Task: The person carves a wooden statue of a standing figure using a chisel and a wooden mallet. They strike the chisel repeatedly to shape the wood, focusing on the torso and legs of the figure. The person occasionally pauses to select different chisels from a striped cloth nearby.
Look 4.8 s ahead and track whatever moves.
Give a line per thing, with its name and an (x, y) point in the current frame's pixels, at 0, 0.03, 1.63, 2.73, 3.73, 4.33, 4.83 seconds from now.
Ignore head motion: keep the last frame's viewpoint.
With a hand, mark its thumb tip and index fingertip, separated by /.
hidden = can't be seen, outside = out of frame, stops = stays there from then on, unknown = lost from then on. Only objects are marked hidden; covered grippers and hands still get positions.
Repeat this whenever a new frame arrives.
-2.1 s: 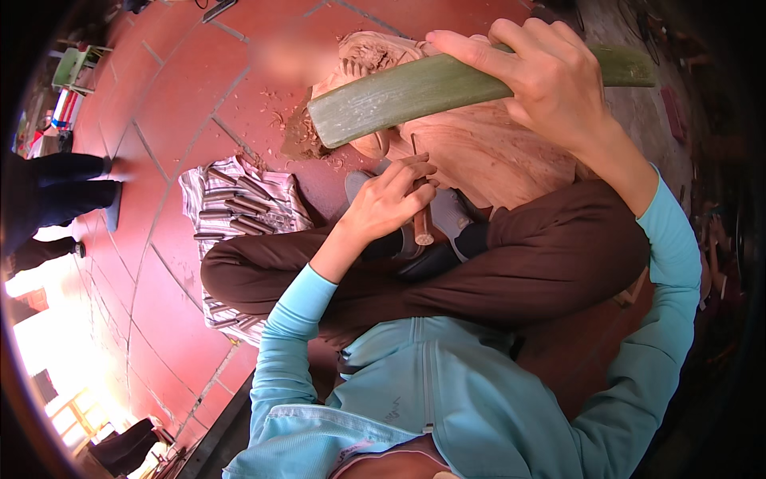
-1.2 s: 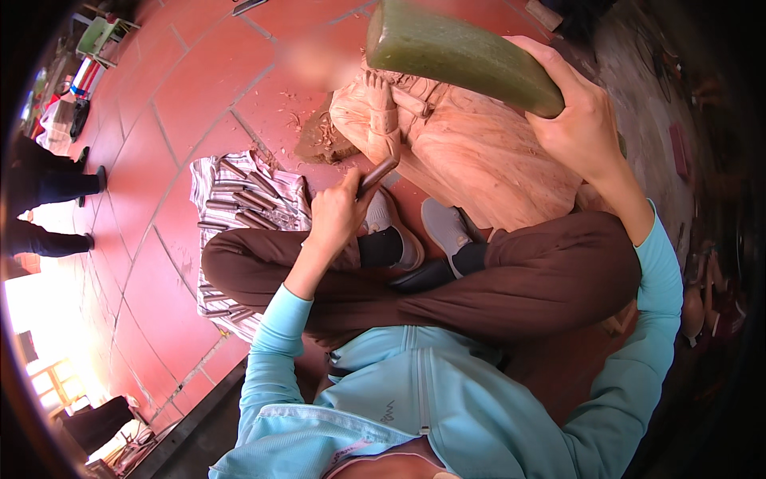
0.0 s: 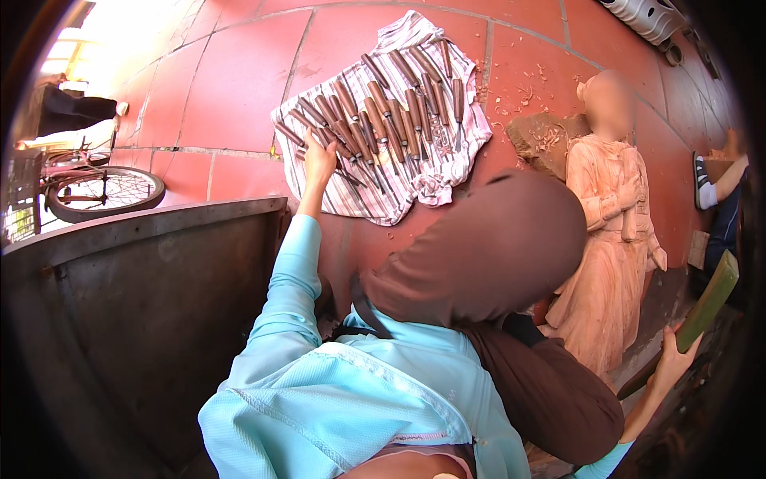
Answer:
green flat mallet: (700, 315) (700, 318) (673, 309) (667, 291) (680, 300) (684, 310) (691, 321)
thin wooden-handled chisel: hidden hidden (609, 168) hidden hidden (580, 264) hidden
left hand: (331, 142)/(307, 128) (334, 144)/(315, 130) (612, 148)/(601, 124) (579, 197)/(588, 186) (573, 201)/(584, 170) (572, 200)/(588, 183) (575, 203)/(589, 188)
right hand: (671, 329)/(690, 315) (671, 331)/(691, 317) (651, 328)/(681, 303) (655, 296)/(695, 260) (675, 281)/(688, 240) (674, 289)/(696, 253) (696, 289)/(711, 268)

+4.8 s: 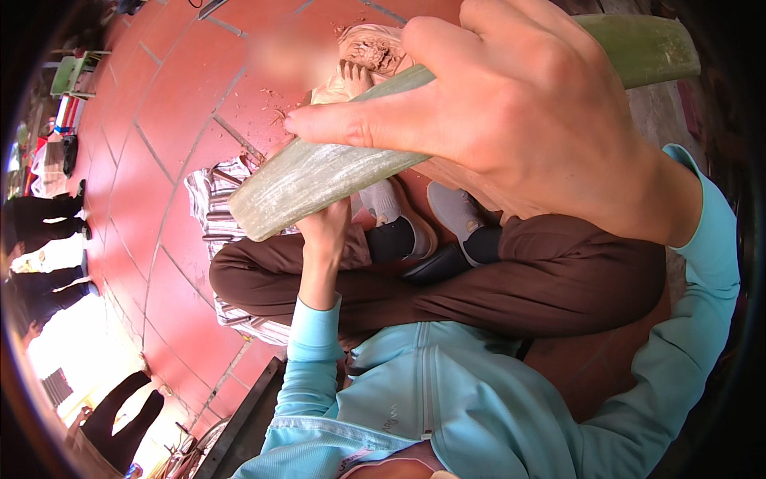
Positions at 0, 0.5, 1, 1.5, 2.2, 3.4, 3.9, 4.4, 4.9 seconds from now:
green flat mallet: (461, 105) (443, 128) (454, 122) (461, 125) (462, 87) (534, 98) (521, 107) (499, 111) (489, 105)
thin wooden-handled chisel: hidden hidden hidden (375, 196) (405, 191) (355, 147) (346, 148) (328, 149) (341, 153)
left hand: (337, 168)/(322, 149) (342, 166)/(326, 145) (350, 162)/(330, 141) (390, 183)/(364, 196) (416, 173)/(407, 174) (374, 149)/(346, 144) (371, 141)/(344, 129) (358, 147)/(342, 136) (358, 136)/(362, 117)
right hand: (396, 77)/(299, 78) (437, 87)/(354, 70) (420, 97)/(337, 79) (393, 103)/(305, 79) (458, 96)/(369, 64) (573, 125)/(533, 50) (562, 130)/(520, 51) (555, 127)/(504, 55) (494, 91)/(417, 54)

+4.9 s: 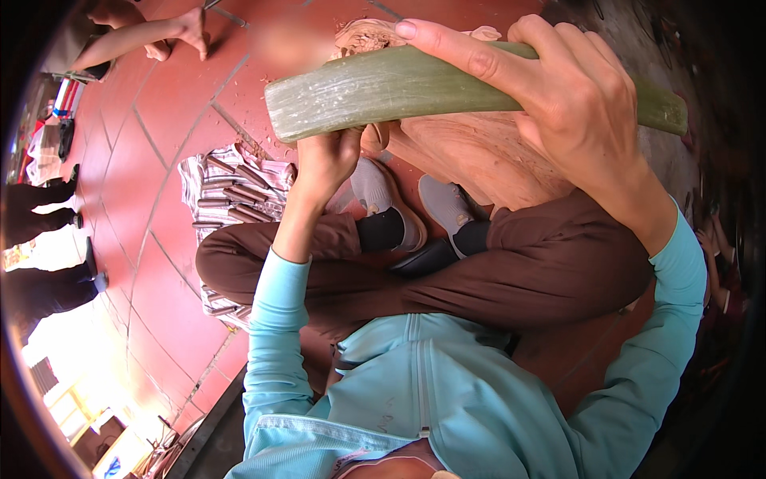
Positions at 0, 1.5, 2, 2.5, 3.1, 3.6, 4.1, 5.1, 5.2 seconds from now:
green flat mallet: (479, 81) (483, 87) (488, 91) (480, 101) (498, 130) (498, 95) (496, 85) (501, 93) (497, 88)
thin wooden-handled chisel: (335, 138) (355, 145) (384, 163) (349, 163) (348, 157) (347, 151) (357, 142) stops
left hand: (353, 122)/(358, 104) (362, 137)/(354, 125) (391, 151)/(385, 139) (382, 144)/(380, 129) (407, 159)/(392, 127) (376, 142)/(372, 135) (382, 135)/(354, 128) (376, 125)/(381, 129) (374, 127)/(380, 134)
right hand: (483, 72)/(412, 30) (500, 83)/(456, 24) (515, 81)/(428, 48) (528, 101)/(471, 49) (482, 131)/(425, 95) (528, 93)/(482, 33) (538, 93)/(490, 27) (527, 87)/(460, 42) (527, 85)/(462, 39)

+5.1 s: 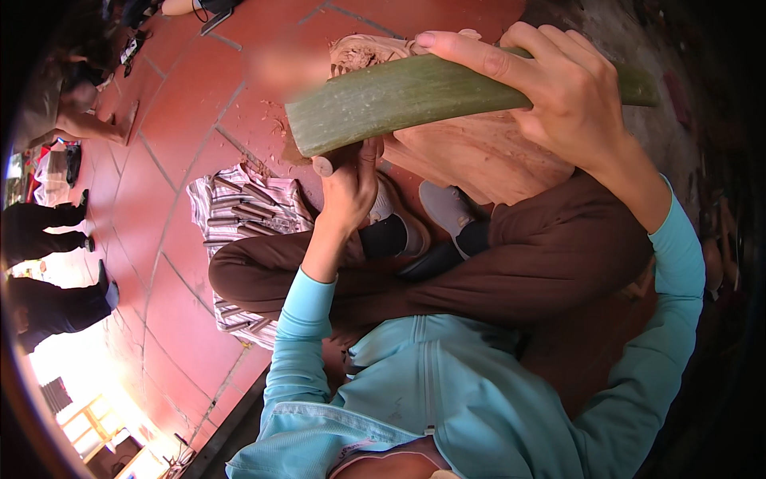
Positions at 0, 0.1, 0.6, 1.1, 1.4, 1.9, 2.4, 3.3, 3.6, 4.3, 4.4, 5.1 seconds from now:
green flat mallet: (473, 84) (468, 79) (434, 141) (457, 92) (454, 88) (448, 107) (512, 157) (569, 44) (566, 48) (580, 51) (584, 53) (556, 85)
thin wooden-handled chisel: (349, 150) (348, 150) (347, 154) (347, 157) (347, 159) hidden hidden (255, 308) hidden hidden hidden hidden
left hand: (367, 129)/(373, 134) (366, 132)/(373, 138) (354, 159)/(357, 148) (348, 141)/(352, 132) (364, 141)/(368, 139) (365, 150)/(372, 138) (440, 216)/(434, 201) (249, 300)/(232, 300) (265, 272)/(261, 271) (283, 249)/(281, 253) (285, 236)/(282, 244) (277, 247)/(275, 251)
right hand: (501, 76)/(425, 41) (500, 74)/(425, 37) (449, 103)/(388, 88) (453, 76)/(391, 61) (447, 93)/(409, 49) (456, 98)/(394, 79) (514, 131)/(476, 143) (557, 66)/(559, 36) (559, 66)/(557, 35) (566, 74)/(569, 44) (572, 78)/(574, 42) (564, 126)/(562, 87)

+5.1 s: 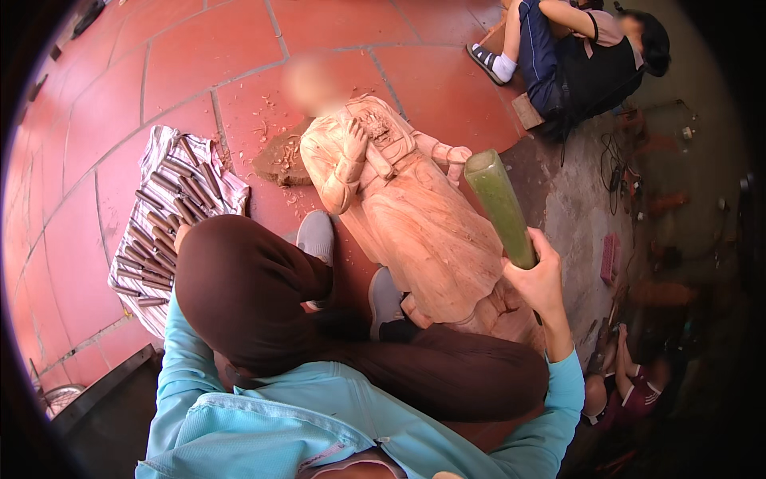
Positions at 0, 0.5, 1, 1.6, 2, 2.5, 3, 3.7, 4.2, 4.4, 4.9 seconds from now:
green flat mallet: (511, 228) (499, 229) (487, 265) (481, 283) (480, 272) (485, 272) (496, 276) (468, 257) (479, 276) (476, 273) (473, 273)
wide-bladed wooden-handled chisel: hidden (81, 188) (404, 226) (399, 223) (396, 222) (396, 220) (395, 217) (389, 214) (391, 233) (393, 229) (386, 229)
left hand: (196, 237)/(191, 239) (91, 174)/(92, 164) (438, 256)/(446, 240) (441, 249)/(411, 247) (437, 241)/(409, 245) (433, 235)/(409, 242) (432, 227)/(406, 235) (423, 217)/(405, 233) (427, 244)/(406, 253) (428, 242)/(407, 252) (421, 245)/(403, 252)
right hand: (501, 259)/(515, 231) (481, 251)/(495, 226) (485, 260)/(497, 237) (486, 247)/(497, 247) (484, 229)/(488, 236) (485, 232)/(499, 241) (487, 229)/(499, 237) (476, 230)/(485, 230) (486, 233)/(495, 236) (486, 234)/(494, 237) (484, 237)/(486, 245)

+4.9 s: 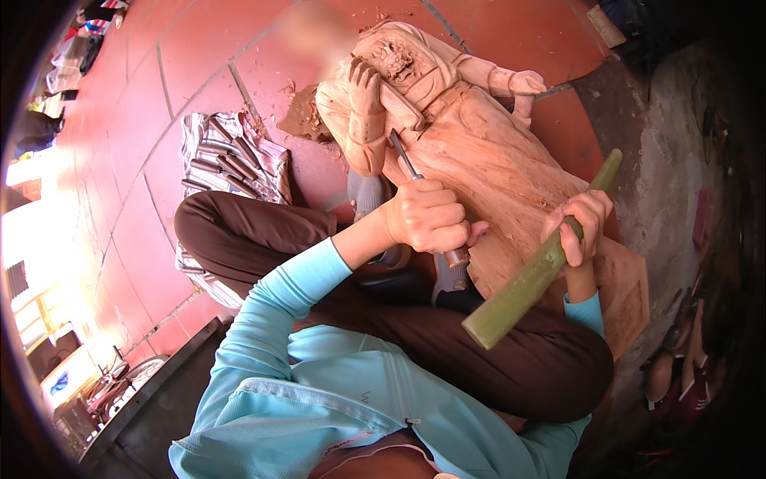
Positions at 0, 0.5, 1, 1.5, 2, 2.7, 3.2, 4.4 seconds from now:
green flat mallet: (545, 257) (546, 258) (537, 239) (537, 246) (535, 245) (547, 251) (558, 251) (552, 242)
wide-bladed wooden-handled chisel: (426, 196) (427, 194) (424, 189) (425, 196) (425, 190) (441, 157) (436, 147) (439, 183)
left hand: (475, 215)/(449, 227) (479, 213)/(442, 225) (481, 204)/(448, 215) (477, 212)/(443, 226) (476, 207)/(453, 220) (506, 140)/(476, 156) (499, 104)/(473, 124) (495, 193)/(455, 208)
right hand: (565, 202)/(563, 222) (559, 199)/(563, 218) (556, 191)/(560, 206) (558, 195)/(563, 211) (553, 197)/(559, 213) (564, 195)/(572, 207) (571, 193)/(581, 201) (569, 190)/(579, 201)

